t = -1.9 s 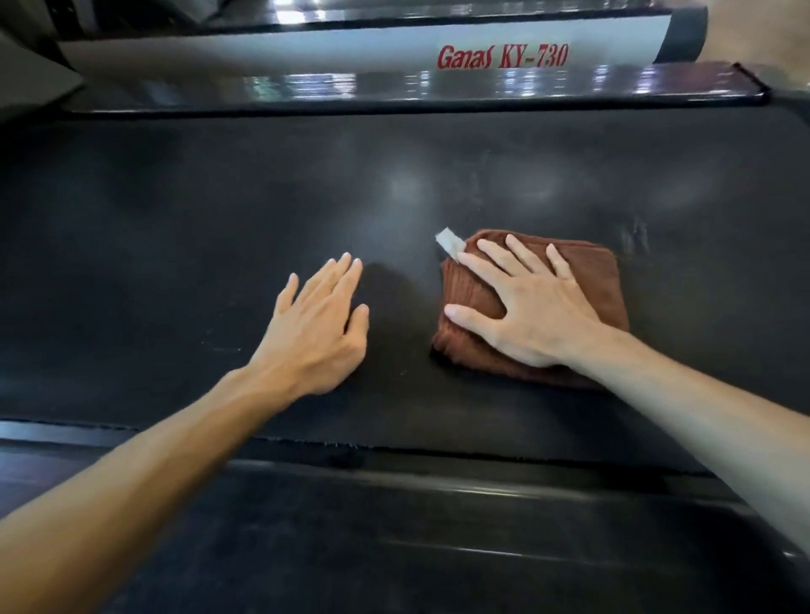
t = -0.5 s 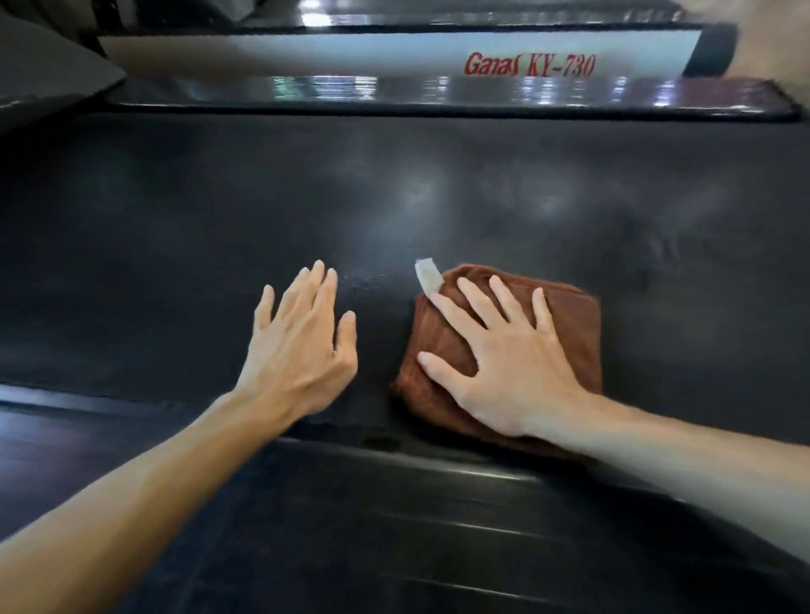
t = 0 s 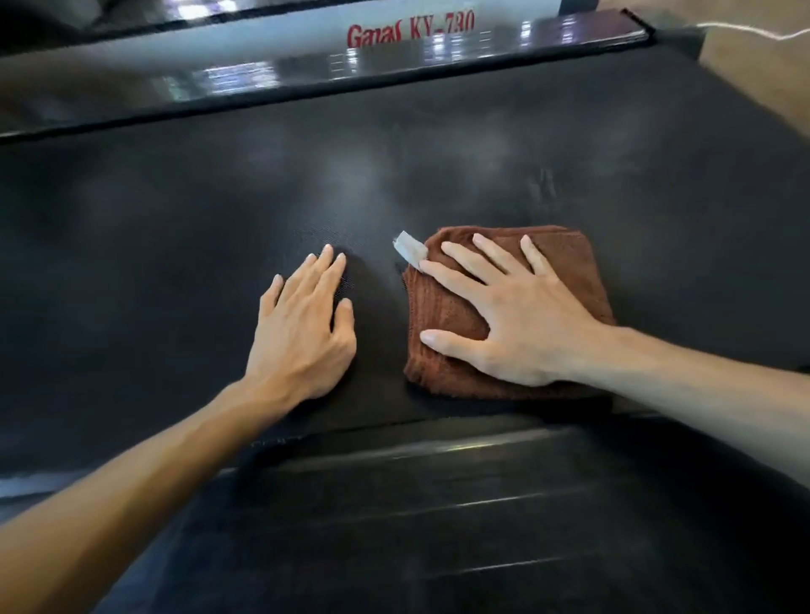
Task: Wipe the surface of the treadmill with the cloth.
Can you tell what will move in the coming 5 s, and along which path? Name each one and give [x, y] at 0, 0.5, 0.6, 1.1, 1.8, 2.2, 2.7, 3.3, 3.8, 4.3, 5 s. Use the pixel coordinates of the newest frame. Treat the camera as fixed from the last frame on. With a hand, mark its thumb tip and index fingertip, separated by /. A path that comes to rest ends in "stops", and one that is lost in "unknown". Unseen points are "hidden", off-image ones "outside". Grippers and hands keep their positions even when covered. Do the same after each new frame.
folded brown cloth with white tag: [506, 313] [524, 300] [515, 271] [499, 270] [523, 279] [521, 293] [520, 232] [487, 221] [479, 238] [501, 212] [495, 196]
left hand: [345, 297]/[339, 251] [346, 301]/[336, 250] [344, 299]/[328, 249] [344, 300]/[325, 250] [346, 300]/[329, 249] [346, 302]/[328, 250] [349, 301]/[330, 249] [347, 299]/[331, 248] [348, 299]/[331, 245] [365, 243]/[341, 202] [362, 250]/[339, 206]
right hand: [431, 329]/[422, 250] [447, 314]/[443, 237] [433, 272]/[441, 210] [419, 281]/[421, 218] [454, 293]/[447, 231] [448, 303]/[443, 231] [456, 243]/[450, 192] [415, 227]/[424, 176] [407, 241]/[410, 185] [433, 202]/[451, 165] [432, 200]/[451, 162]

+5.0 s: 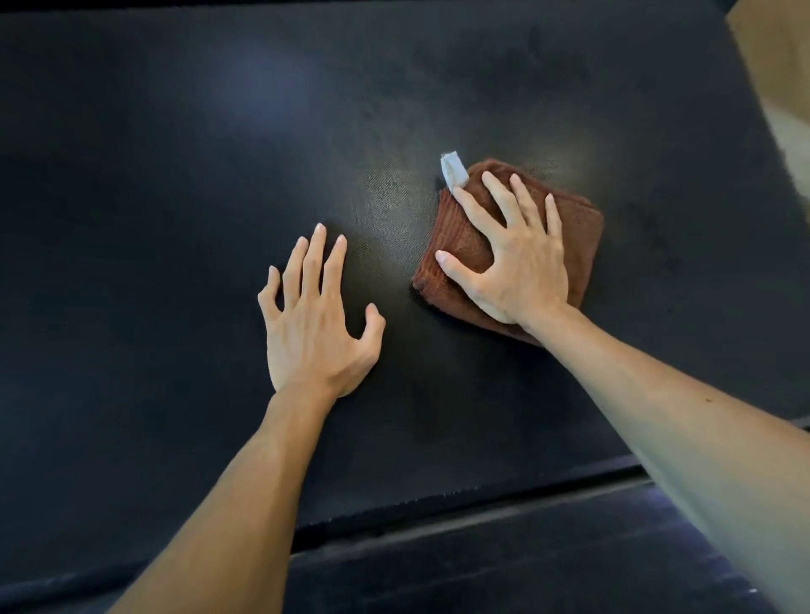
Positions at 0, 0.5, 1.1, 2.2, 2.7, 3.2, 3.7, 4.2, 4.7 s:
folded brown cloth with white tag: [509, 249] [512, 254] [511, 246] [476, 195] [439, 132] [411, 130] [418, 104] [398, 128] [385, 124]
left hand: [368, 306]/[334, 240] [365, 295]/[327, 232] [344, 271]/[302, 212] stops
right hand: [443, 246]/[463, 186] [443, 247]/[464, 182] [458, 242]/[513, 185] [419, 174]/[448, 132] [373, 109]/[404, 74] [346, 112]/[362, 73] [365, 96]/[367, 59] [338, 122]/[339, 84] [325, 122]/[326, 87]

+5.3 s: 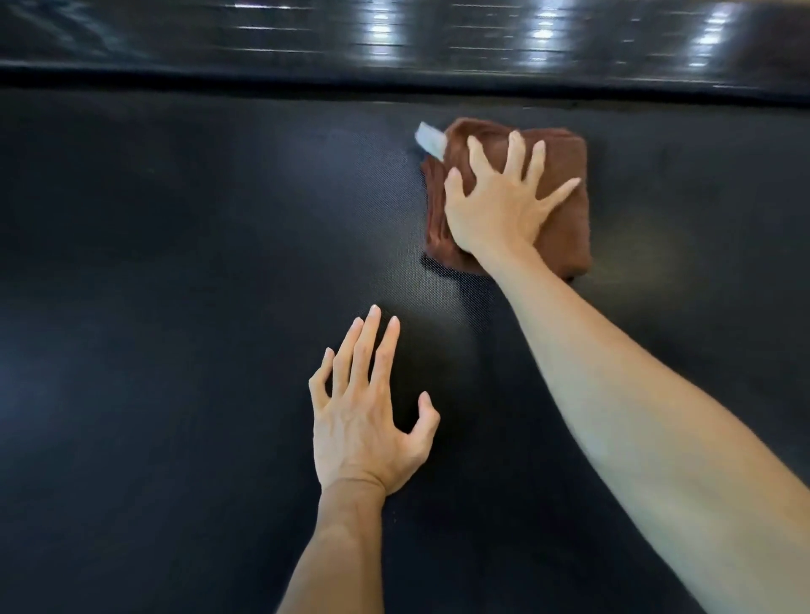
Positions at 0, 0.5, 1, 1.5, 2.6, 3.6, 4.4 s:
folded brown cloth with white tag: [508, 199] [508, 184] [552, 171] [544, 180] [421, 188] [529, 261] [534, 272]
right hand: [460, 173]/[479, 143] [458, 156]/[479, 127] [493, 150]/[513, 120] [482, 161]/[492, 128] [356, 184]/[361, 151] [464, 261]/[466, 217] [469, 262]/[477, 218]

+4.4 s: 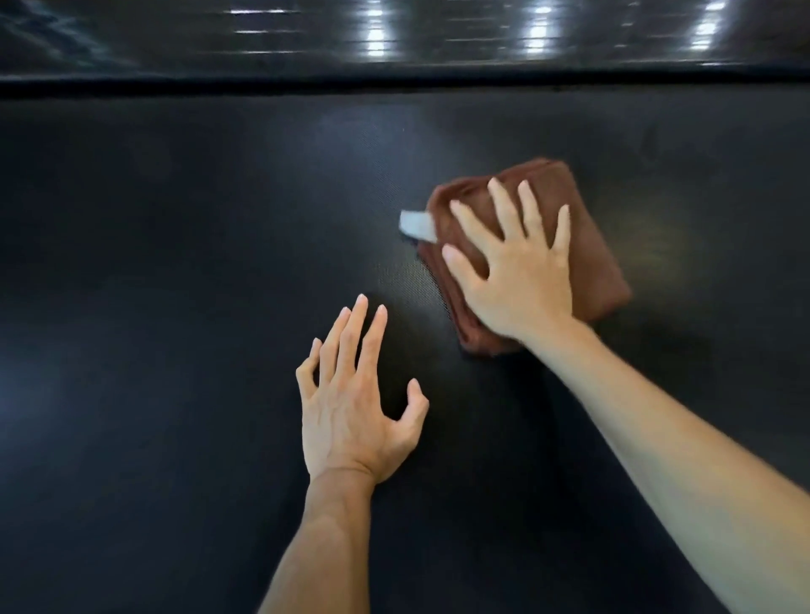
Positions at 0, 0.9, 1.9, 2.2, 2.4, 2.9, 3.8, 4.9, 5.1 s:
folded brown cloth with white tag: [521, 254] [545, 294] [455, 462] [445, 397] [456, 484] [497, 445] [750, 508] [791, 478] [753, 552]
left hand: [412, 382]/[378, 311] [414, 383]/[381, 314] [293, 465]/[271, 401] [294, 466]/[271, 400] [292, 469]/[270, 403] [294, 466]/[274, 402] [585, 530]/[555, 408] [567, 494]/[551, 407] [565, 468]/[551, 389]
right hand: [455, 247]/[463, 204] [479, 273]/[498, 232] [374, 456]/[380, 391] [356, 389]/[372, 334] [372, 468]/[389, 405] [413, 425]/[443, 368] [659, 470]/[688, 409] [713, 439]/[742, 388] [667, 516]/[685, 446]

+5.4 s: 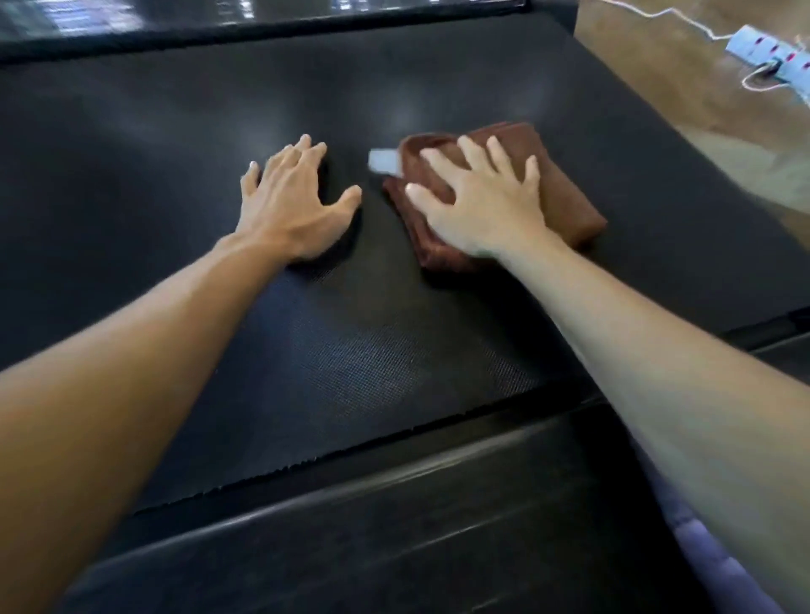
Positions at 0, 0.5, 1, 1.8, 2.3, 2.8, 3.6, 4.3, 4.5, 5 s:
folded brown cloth with white tag: [491, 196] [488, 184] [485, 146] [470, 120] [458, 88] [419, 73] [419, 65] [427, 75] [379, 63] [395, 81]
left hand: [356, 186]/[317, 140] [333, 165]/[297, 124] stops
right hand: [412, 188]/[428, 152] [420, 184]/[423, 150] [426, 143]/[438, 119] [414, 113]/[431, 93] [399, 80]/[422, 65] [362, 76]/[369, 60] [357, 56]/[379, 45] [370, 77]/[382, 57] [316, 60]/[331, 47] [341, 85]/[346, 61]

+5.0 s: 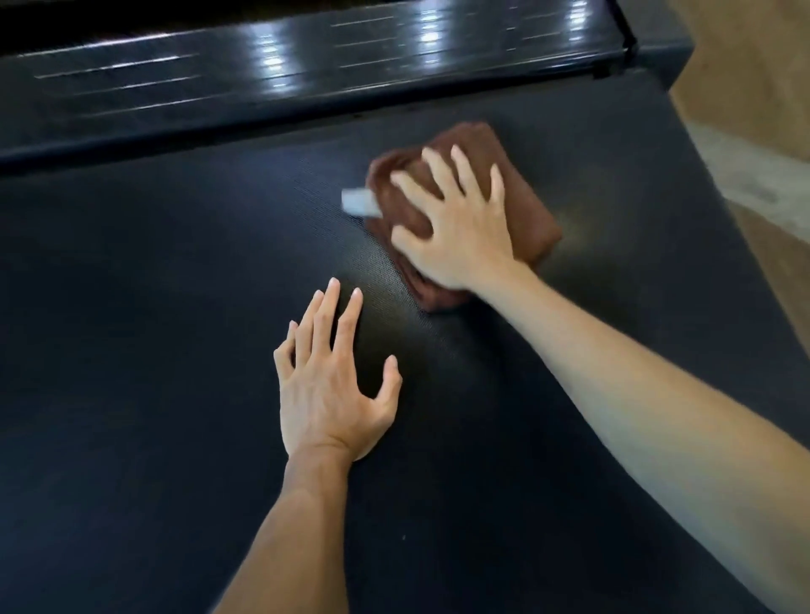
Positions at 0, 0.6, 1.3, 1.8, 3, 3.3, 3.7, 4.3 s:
folded brown cloth with white tag: [459, 215] [530, 237] [490, 216] [489, 268] [596, 388] [745, 483] [761, 512] [723, 465]
left hand: [387, 357]/[351, 295] [387, 359]/[350, 295] [386, 358]/[350, 296] [389, 358]/[352, 295] [404, 370]/[366, 306] [553, 488]/[539, 392] stops
right hand: [398, 227]/[401, 175] [463, 241]/[476, 188] [426, 215]/[433, 169] [430, 269]/[431, 221] [526, 371]/[537, 317] [680, 442]/[696, 390] [698, 464]/[733, 415] [652, 433]/[668, 374]

